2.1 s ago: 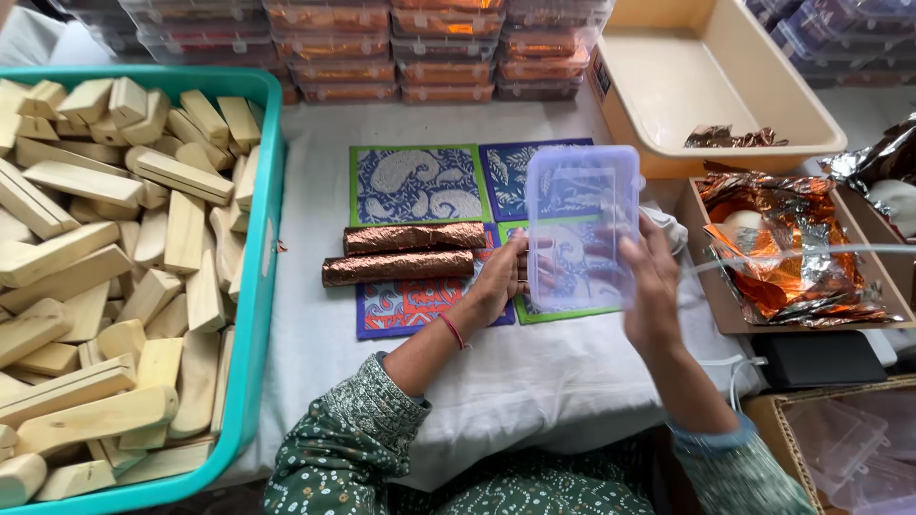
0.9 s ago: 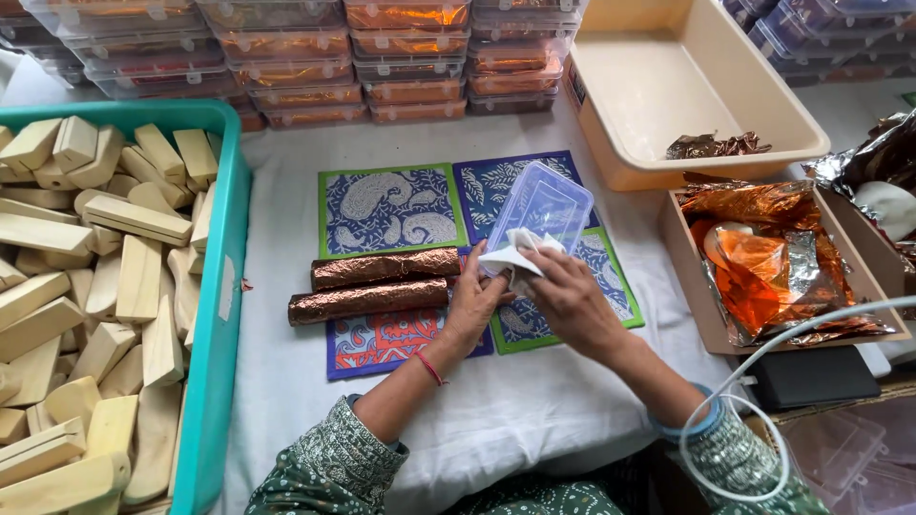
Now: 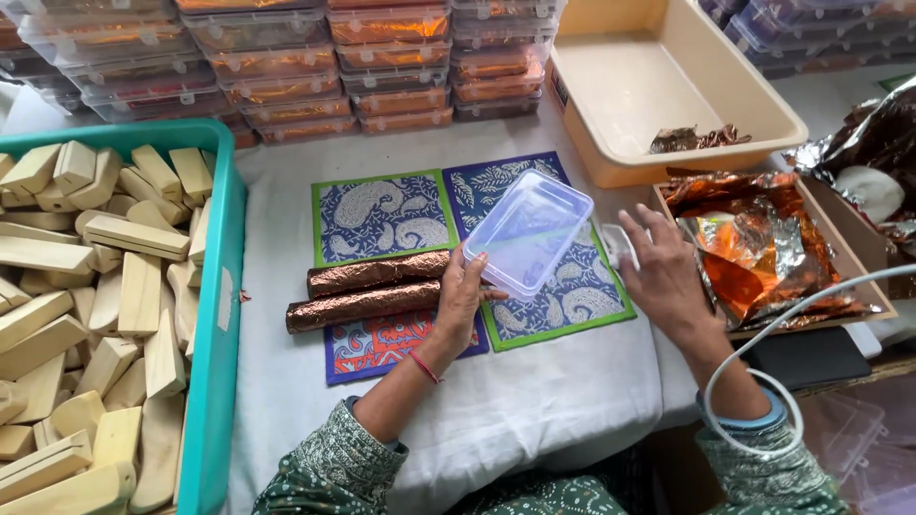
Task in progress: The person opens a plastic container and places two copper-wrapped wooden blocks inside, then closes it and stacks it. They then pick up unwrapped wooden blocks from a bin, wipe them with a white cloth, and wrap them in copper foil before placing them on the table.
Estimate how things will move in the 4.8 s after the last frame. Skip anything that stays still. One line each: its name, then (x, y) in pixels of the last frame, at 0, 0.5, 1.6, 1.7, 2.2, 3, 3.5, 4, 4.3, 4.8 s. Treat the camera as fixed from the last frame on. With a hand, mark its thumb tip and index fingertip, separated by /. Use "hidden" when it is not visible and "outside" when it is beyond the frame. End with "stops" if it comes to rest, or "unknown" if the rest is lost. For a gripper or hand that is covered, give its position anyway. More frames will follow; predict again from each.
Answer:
clear plastic hinged container: (528, 233) (486, 190) (465, 190) (465, 188) (466, 188) (464, 188) (469, 186) (479, 184) (478, 190) (475, 191)
white cloth: (620, 246) (644, 246) stops
left hand: (482, 252)/(482, 233) (434, 175)/(442, 176) (430, 229)/(422, 186) (432, 228)/(426, 189) (436, 215)/(430, 194) (439, 227)/(432, 200) (433, 229)/(428, 167) (428, 230)/(412, 152) (432, 236)/(432, 219) (433, 234)/(426, 223)
right hand: (624, 259)/(625, 218) (533, 208)/(530, 180) (497, 210)/(498, 203) (499, 208)/(499, 202) (500, 215)/(495, 200) (441, 214)/(442, 207) (440, 205)/(441, 200) (447, 123)/(451, 120) (469, 124)/(464, 114) (510, 148)/(518, 129)

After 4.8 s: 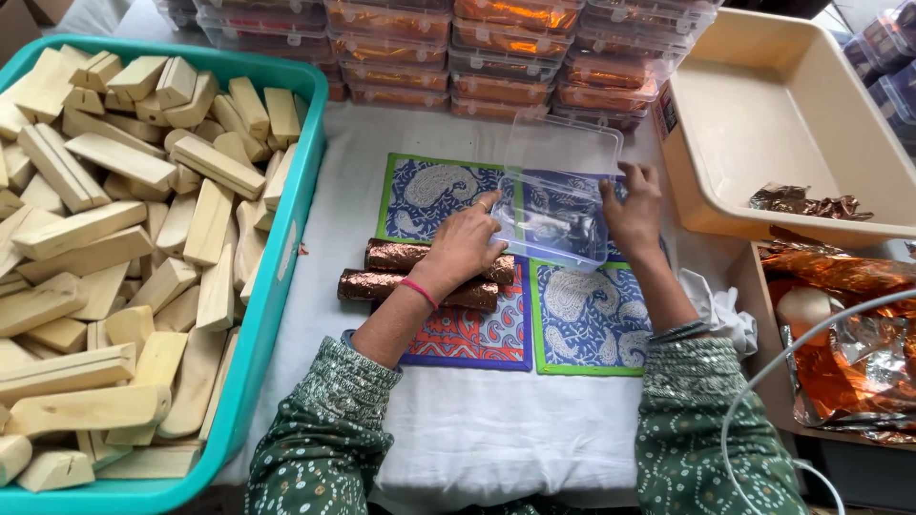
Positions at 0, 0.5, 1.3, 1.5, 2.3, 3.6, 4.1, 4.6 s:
copper foil-wrapped block: (437, 262) (437, 262) (430, 261) (429, 260) (531, 188) (548, 220) stops
left hand: (501, 247)/(496, 234) (467, 213)/(465, 190) (398, 183)/(396, 162) (399, 193)/(396, 171) (424, 180)/(420, 157) (514, 227)/(519, 191) (506, 222)/(507, 210) (511, 236)/(518, 188)
right hand: (604, 180)/(619, 162) (541, 227)/(531, 214) (437, 268)/(431, 246) (437, 274)/(437, 248) (538, 194)/(534, 173) (542, 216)/(530, 198) (561, 198)/(558, 177) (585, 231)/(580, 215)

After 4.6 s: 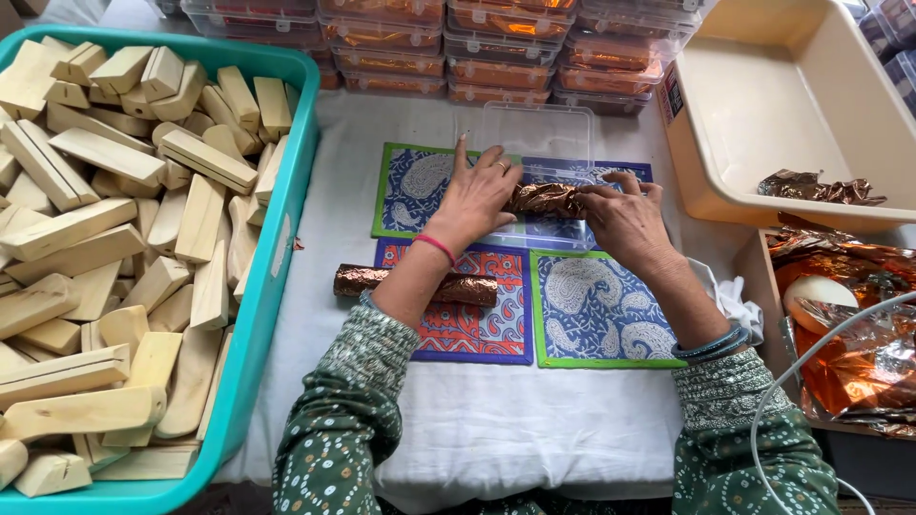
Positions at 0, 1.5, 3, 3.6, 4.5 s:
left hand: (508, 222)/(514, 173) (479, 213)/(475, 212) (479, 197)/(483, 194) (494, 203)/(488, 203) (378, 197)/(380, 189)
right hand: (583, 216)/(579, 199) (589, 213)/(588, 198) (589, 216)/(584, 208) (590, 220)/(589, 217) (482, 257)/(478, 238)

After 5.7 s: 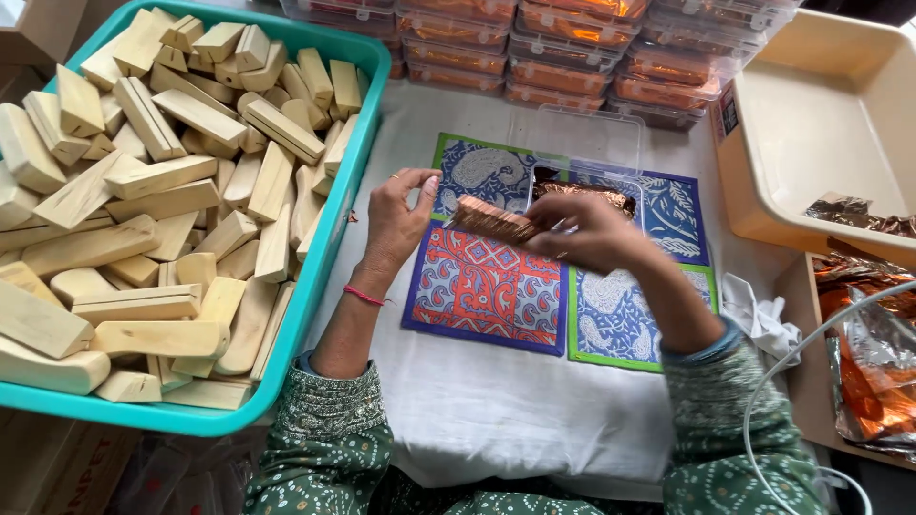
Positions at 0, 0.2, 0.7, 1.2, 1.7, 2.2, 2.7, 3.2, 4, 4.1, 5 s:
copper foil-wrapped block: (518, 232) (586, 205) (598, 215) (597, 218) (600, 224) (595, 222) (588, 224) (585, 221) (583, 222) (580, 223) (589, 222)
left hand: (434, 178)/(436, 174) (465, 190)/(468, 173) (544, 211)/(557, 172) (544, 219)/(560, 181) (575, 227)/(573, 199) (569, 226)/(565, 206) (570, 229)/(571, 211) (540, 225)/(535, 218) (550, 242)/(539, 201) (552, 243)/(534, 201) (576, 201)/(554, 171)
right hand: (534, 249)/(525, 228) (588, 212)/(579, 191) (594, 221)/(587, 199) (586, 225)/(578, 206) (582, 218)/(574, 205) (629, 202)/(623, 183) (636, 239)/(629, 228) (637, 240)/(636, 230) (628, 230)/(637, 228) (623, 229)/(626, 227) (638, 215)/(632, 202)

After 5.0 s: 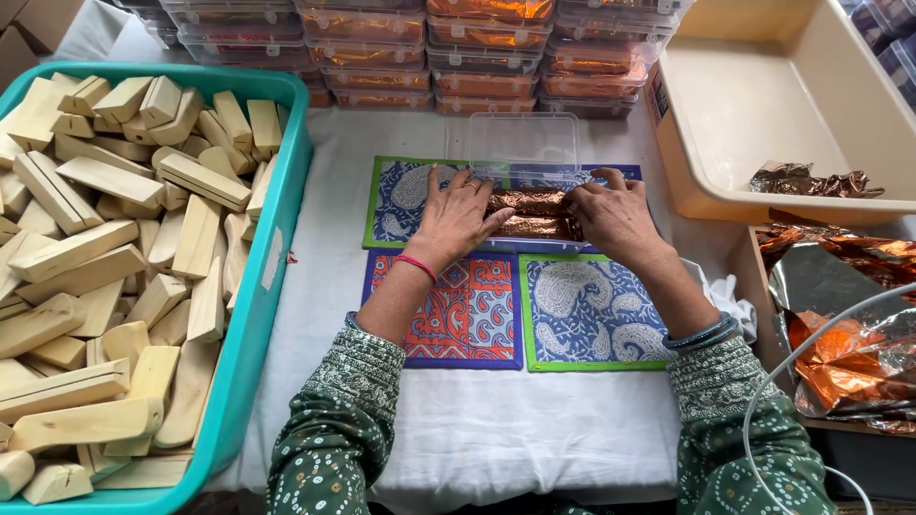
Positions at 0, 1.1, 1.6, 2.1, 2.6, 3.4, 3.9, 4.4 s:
left hand: (512, 208)/(490, 180) (477, 212)/(480, 183) (480, 202)/(472, 189) (468, 199)/(462, 176) (475, 219)/(467, 190) (493, 254)/(482, 204) (487, 247)/(478, 200) (484, 221)/(473, 201)
right hand: (577, 212)/(571, 199) (586, 163)/(585, 149) (595, 160)/(588, 145) (560, 198)/(562, 191) (554, 198)/(558, 184) (554, 199)/(559, 183) (552, 197)/(556, 181) (567, 182)/(576, 182)

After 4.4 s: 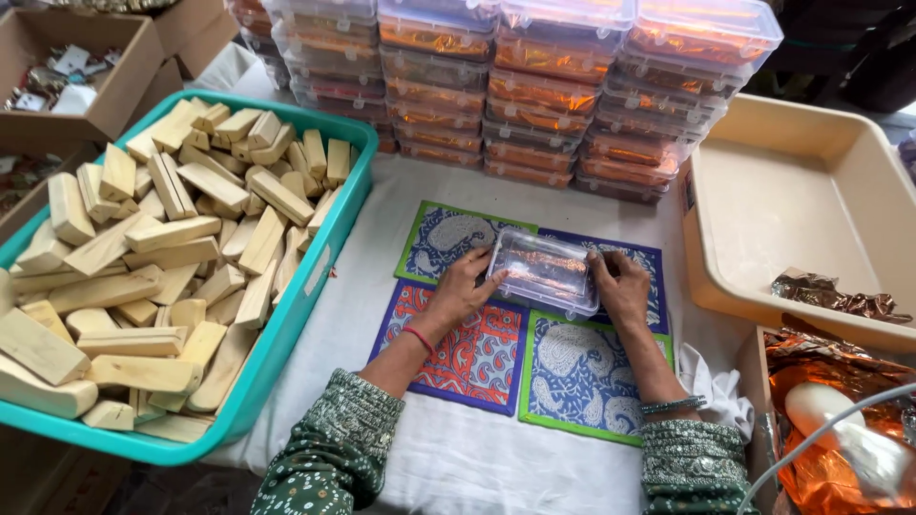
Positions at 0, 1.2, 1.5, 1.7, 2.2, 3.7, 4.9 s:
clear plastic hinged container: (544, 272) (480, 204) outside outside outside hidden hidden
white cloth: (716, 393) (716, 393) (716, 393) (716, 393) (716, 393) (716, 393) (684, 355)
copper foil-wrapped block: (545, 260) (485, 192) outside hidden hidden hidden hidden
copper foil-wrapped block: (541, 282) (476, 219) outside hidden hidden hidden hidden
left hand: (507, 274)/(501, 255) (441, 219)/(441, 219) (302, 4)/(300, 15) outside outside (520, 283)/(528, 291) (523, 308)/(520, 307)
right hand: (592, 253)/(601, 254) (562, 258)/(554, 239) (543, 275)/(550, 250) (542, 281)/(548, 256) (538, 289)/(543, 261) (538, 295)/(537, 281) (698, 382)/(681, 360)

